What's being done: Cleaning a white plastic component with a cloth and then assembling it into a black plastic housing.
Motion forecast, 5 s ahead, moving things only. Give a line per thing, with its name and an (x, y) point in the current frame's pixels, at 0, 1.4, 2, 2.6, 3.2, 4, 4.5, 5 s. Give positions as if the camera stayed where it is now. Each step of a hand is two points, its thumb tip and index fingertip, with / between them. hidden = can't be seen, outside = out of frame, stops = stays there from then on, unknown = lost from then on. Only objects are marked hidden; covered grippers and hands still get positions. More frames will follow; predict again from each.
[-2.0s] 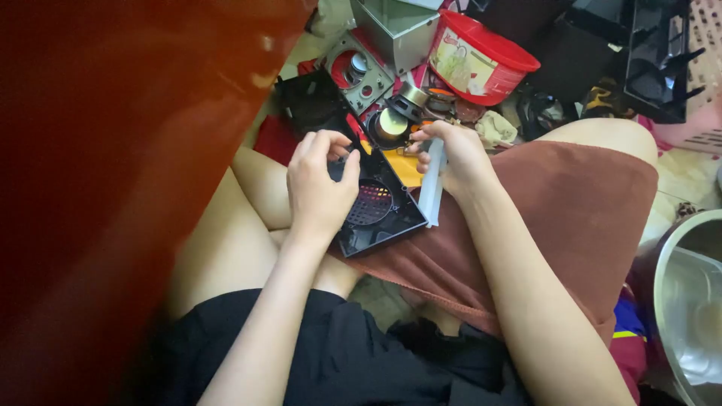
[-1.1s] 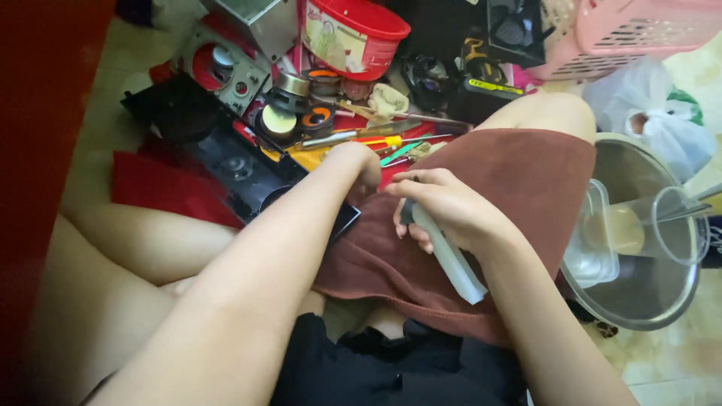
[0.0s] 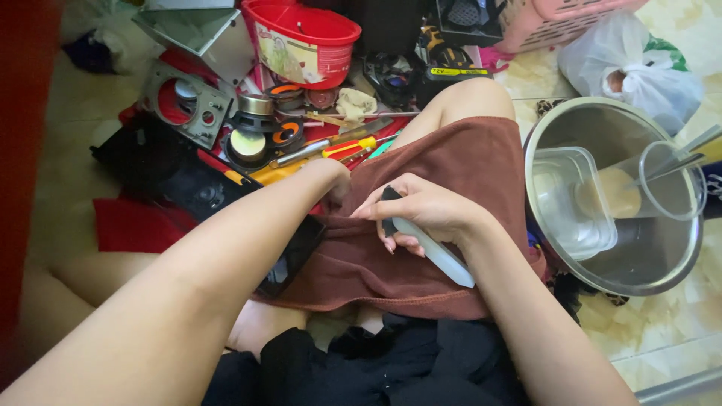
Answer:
white plastic strip: (434, 250) (374, 229) (306, 131) (259, 124) (235, 151) (230, 161) (209, 196) (240, 167)
small piece of sandpaper: (390, 205) (350, 169) (326, 147) (309, 131) (290, 150) (244, 150) (188, 166) (235, 138)
left hand: (341, 206)/(331, 214) (281, 153)/(281, 156) (294, 148)/(314, 170) (263, 145)/(292, 158) (247, 181)/(270, 179) (231, 185)/(258, 198) (210, 205)/(255, 213) (230, 176)/(264, 194)
right hand: (365, 213)/(364, 222) (326, 145)/(304, 148) (303, 60)/(294, 74) (316, 93)/(292, 106) (290, 112)/(268, 130) (235, 96)/(210, 141) (179, 170)/(183, 180) (213, 151)/(222, 152)

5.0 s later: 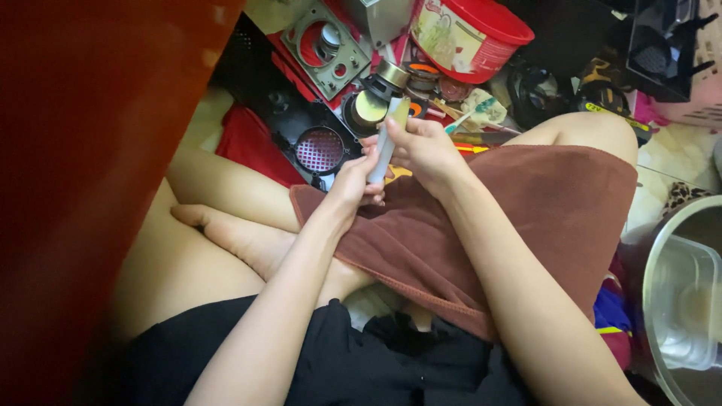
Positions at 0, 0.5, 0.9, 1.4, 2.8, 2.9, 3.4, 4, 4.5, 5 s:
white plastic strip: (387, 141) (387, 136) (388, 133) (390, 137) (381, 129) (381, 129) (377, 125) (374, 124) (373, 124) (374, 129)
small piece of sandpaper: (400, 115) (399, 121) (397, 125) (404, 121) (395, 124) (398, 123) (386, 130) (378, 145) stops
left hand: (372, 145)/(390, 172) (372, 142)/(390, 168) (375, 136)/(391, 164) (374, 140)/(389, 168) (364, 134)/(381, 165) (364, 135)/(379, 165) (360, 135)/(379, 156) (359, 131)/(376, 148) (357, 131)/(375, 144) (359, 135)/(376, 153)
right hand: (383, 119)/(380, 122) (390, 108)/(384, 122) (396, 105)/(385, 107) (398, 116)/(385, 111) (379, 124)/(387, 120) (384, 121)/(391, 120) (366, 139)/(376, 128) (379, 131)/(379, 130) (376, 134)/(381, 130) (377, 131)/(385, 126)

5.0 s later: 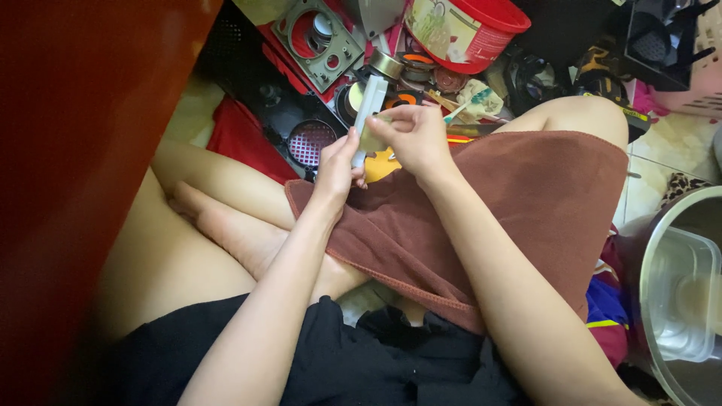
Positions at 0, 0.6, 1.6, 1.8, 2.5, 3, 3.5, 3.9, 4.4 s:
white plastic strip: (369, 120) (365, 117) (366, 115) (367, 114) (377, 114) (372, 107) (365, 101) (367, 106) (388, 110)
small piece of sandpaper: (373, 134) (373, 128) (371, 141) (371, 138) (396, 94) (390, 95) (386, 101) (390, 100) (382, 99)
left hand: (352, 125)/(371, 144) (350, 125)/(369, 147) (350, 123)/(369, 138) (352, 122)/(370, 137) (410, 165)/(378, 144) (403, 162)/(379, 139) (400, 157)/(372, 130) (401, 145)/(372, 140) (405, 147)/(384, 145)
right hand: (371, 121)/(379, 116) (374, 116)/(380, 115) (370, 129)/(375, 119) (372, 124)/(377, 118) (409, 82)/(400, 103) (403, 84)/(395, 97) (398, 89)/(390, 101) (406, 87)/(400, 100) (402, 91)/(392, 95)

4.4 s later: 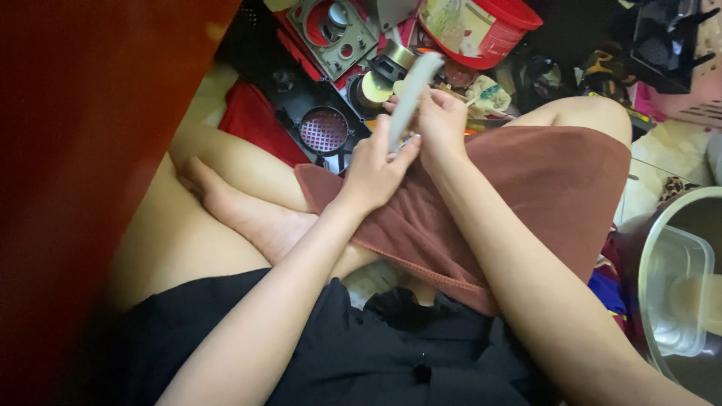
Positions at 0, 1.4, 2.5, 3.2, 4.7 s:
white plastic strip: (411, 99) (387, 76) (406, 99) (326, 63) (348, 108)
small piece of sandpaper: (400, 90) (388, 88) (430, 99) (437, 82) (463, 87)
grey speaker faceplate: (332, 32) (332, 32) (332, 32) (332, 32) (375, 17)
left hand: (426, 139)/(403, 135) (384, 116)/(379, 104) (402, 130)/(398, 136) (340, 89)/(346, 99) (367, 63)/(345, 34)
right hand: (423, 83)/(411, 87) (401, 73)/(394, 74) (429, 88)/(412, 93) (453, 57)/(433, 73) (490, 64)/(458, 80)

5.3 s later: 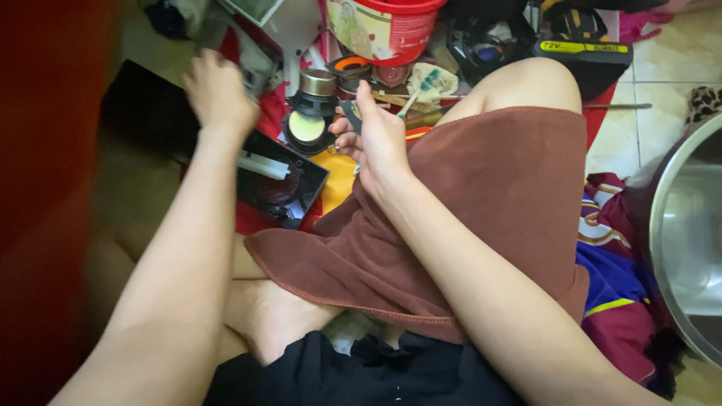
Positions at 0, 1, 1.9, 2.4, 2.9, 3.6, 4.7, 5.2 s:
white plastic strip: hidden hidden (273, 91) (319, 131) (317, 149) (323, 151) (330, 153) (333, 155)
small piece of sandpaper: (352, 115) (353, 114) (350, 118) (340, 134) (318, 140) (335, 131) hidden hidden
grey speaker faceplate: (246, 59) (228, 67) stops
left hand: (242, 99)/(226, 77) (289, 86)/(268, 82) (270, 126)/(255, 131) (336, 167)/(328, 169) (334, 184)/(323, 180) (339, 181)/(330, 186) (347, 189)/(331, 171) (353, 188)/(335, 180)
right hand: (367, 85)/(342, 107) (369, 82)/(341, 107) (366, 86)/(346, 115) (328, 98)/(328, 126) (292, 141)/(305, 152) (310, 117)/(316, 133) (327, 107)/(322, 135) (333, 99)/(329, 131)

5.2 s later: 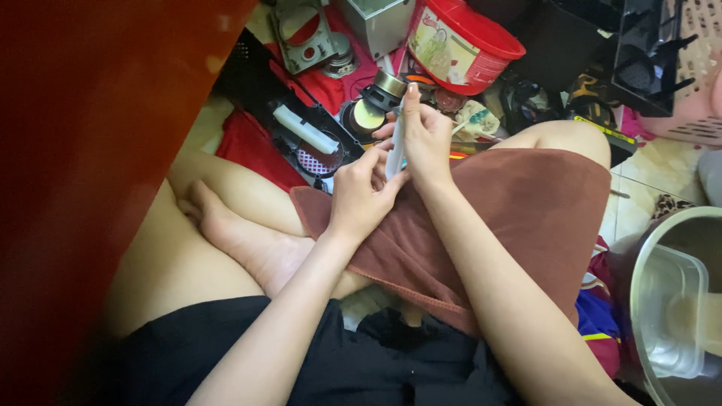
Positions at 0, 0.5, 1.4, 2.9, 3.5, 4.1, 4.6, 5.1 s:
white plastic strip: (398, 138) (399, 139) (394, 136) (396, 134) (405, 140) (397, 127) (386, 129) (371, 131)
small piece of sandpaper: hidden hidden hidden hidden hidden (402, 127) (386, 146) (374, 142)
left hand: (415, 172)/(397, 161) (417, 172)/(400, 164) (400, 156)/(384, 163) (401, 163)/(386, 162) (420, 183)/(396, 171) (395, 158)/(397, 163) (406, 174)/(396, 173) (394, 174)/(384, 151)
right hand: (416, 86)/(392, 116) (420, 86)/(394, 115) (413, 81)/(392, 110) (408, 83)/(393, 110) (428, 79)/(401, 108) (404, 83)/(387, 115) (362, 110)/(352, 141) (335, 152)/(341, 160)

